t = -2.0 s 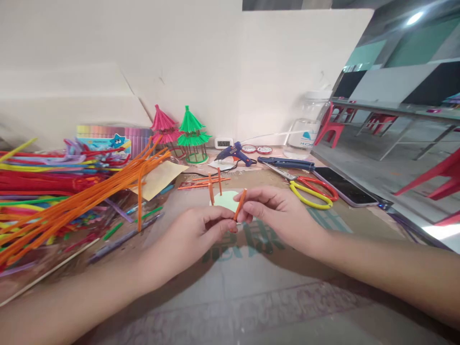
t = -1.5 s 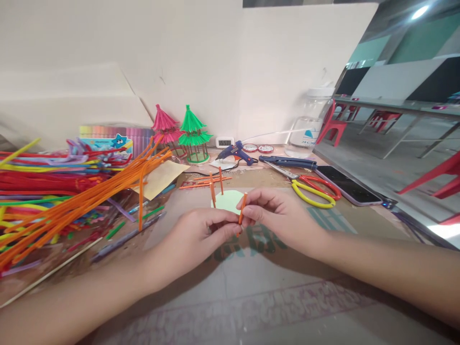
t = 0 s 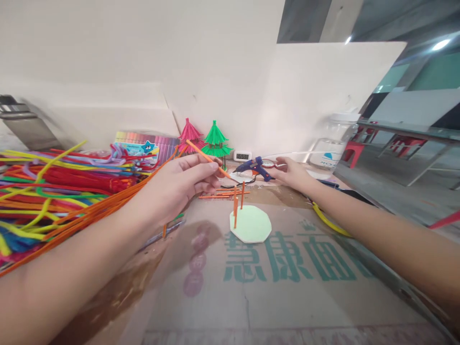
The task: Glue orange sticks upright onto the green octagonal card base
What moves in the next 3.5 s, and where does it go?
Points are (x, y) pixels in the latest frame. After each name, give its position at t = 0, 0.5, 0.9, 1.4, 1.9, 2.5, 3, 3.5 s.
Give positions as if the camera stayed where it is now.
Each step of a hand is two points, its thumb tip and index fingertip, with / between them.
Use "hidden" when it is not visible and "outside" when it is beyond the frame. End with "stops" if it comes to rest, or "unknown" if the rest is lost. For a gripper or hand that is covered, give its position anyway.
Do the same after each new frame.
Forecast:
short orange pipe-cleaner stick: (208, 159) (206, 160) (206, 161) (212, 165) (256, 235) (256, 239) (259, 236) (249, 233)
blue hot glue gun: (254, 167) (254, 169) (278, 159) (296, 177) (293, 171) (291, 174) (293, 182) (293, 184)
left hand: (222, 166)/(217, 170) (221, 161)/(216, 171) (218, 157)/(216, 173) (219, 159)/(215, 176) (260, 246)/(245, 261) (252, 243)/(248, 250) (266, 242)/(251, 229) (245, 233)/(242, 227)
right hand: (270, 173)/(274, 161) (257, 181)/(257, 174) (265, 168)/(266, 174) (278, 187)/(267, 193) (282, 168)/(276, 186) (279, 171)/(273, 187) (278, 174)/(274, 188) (280, 176)/(271, 188)

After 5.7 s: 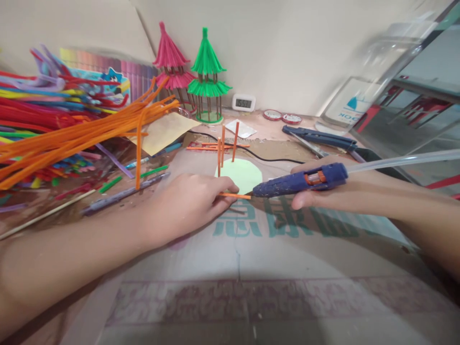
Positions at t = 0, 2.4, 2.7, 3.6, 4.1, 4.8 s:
blue hot glue gun: (302, 182) hidden (254, 111) (258, 112) stops

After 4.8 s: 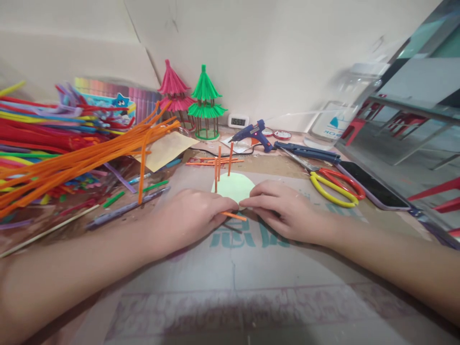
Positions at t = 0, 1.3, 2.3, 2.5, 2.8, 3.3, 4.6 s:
short orange pipe-cleaner stick: (229, 215) (237, 200) (176, 25) (175, 32) (185, 64) (195, 64) (196, 66)
blue hot glue gun: (252, 132) (252, 132) (257, 118) (293, 85) hidden hidden hidden
left hand: (226, 215)/(232, 216) (228, 200)/(232, 206) outside/(177, 31) outside/(180, 42) (175, 59)/(184, 59) (179, 48)/(189, 50) (183, 53)/(195, 56)
right hand: (256, 209)/(240, 207) (264, 180)/(264, 189) (253, 129)/(254, 132) (269, 110)/(261, 115) (307, 120)/(293, 139) (326, 130)/(288, 155) (289, 138)/(286, 153)

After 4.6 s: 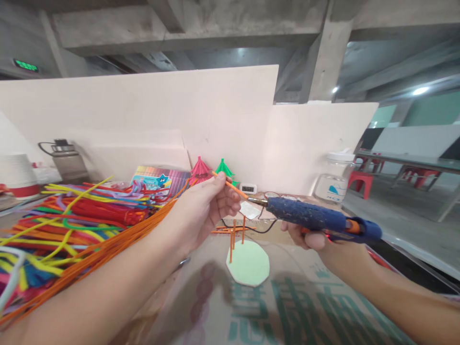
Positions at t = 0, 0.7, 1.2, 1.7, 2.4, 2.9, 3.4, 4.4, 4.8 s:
short orange pipe-cleaner stick: (230, 186) (230, 185) (226, 183) (222, 179) (238, 195) (265, 234) (282, 250) (280, 270) (279, 275)
blue hot glue gun: (320, 219) (319, 219) (290, 196) (259, 200) (266, 201) stops
green octagonal card base with orange posts: (248, 264) (248, 264) (248, 264) (248, 264) (248, 264) (248, 264) (248, 264) (269, 275) (269, 276)
left hand: (222, 176)/(231, 188) (224, 176)/(233, 190) (226, 166)/(226, 184) (222, 163)/(223, 178) (244, 186)/(240, 201) (269, 233)/(265, 245) (234, 263)/(231, 210) (264, 299)/(270, 250) (264, 297)/(269, 258)
right hand: (289, 232)/(293, 235) (285, 230)/(288, 231) (278, 203)/(278, 203) (258, 205)/(262, 207) (276, 207)/(279, 206) (269, 232)/(263, 224) (283, 233)/(284, 239) (276, 260)/(280, 267) (274, 267)/(278, 272)

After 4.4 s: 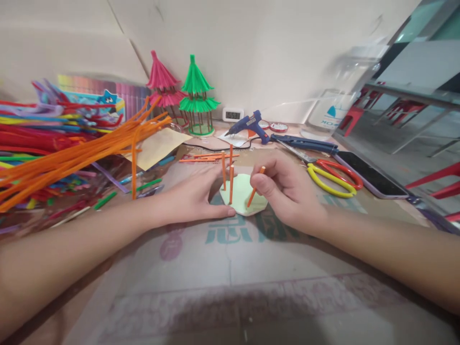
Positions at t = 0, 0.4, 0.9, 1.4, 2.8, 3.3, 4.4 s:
left hand: (236, 214)/(247, 173) (237, 212)/(245, 181) (237, 213)/(247, 178) (237, 213)/(246, 179) (236, 210)/(236, 184) (235, 211)/(241, 173) (234, 210)/(237, 181)
right hand: (252, 177)/(256, 184) (248, 183)/(253, 189) (248, 183)/(252, 191) (245, 187)/(252, 191) (245, 188)/(252, 193) (265, 178)/(249, 163) (245, 183)/(248, 192)

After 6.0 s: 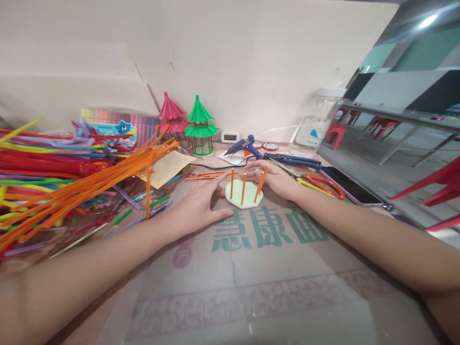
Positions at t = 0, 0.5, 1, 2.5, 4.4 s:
left hand: (233, 212)/(230, 189) (230, 207)/(227, 187) (221, 193)/(244, 175) (234, 210)/(226, 170) (231, 206)/(231, 173)
right hand: (251, 171)/(248, 169) (251, 172)/(249, 171) (253, 172)/(247, 172) (251, 172)/(249, 173) (254, 183)/(247, 164)

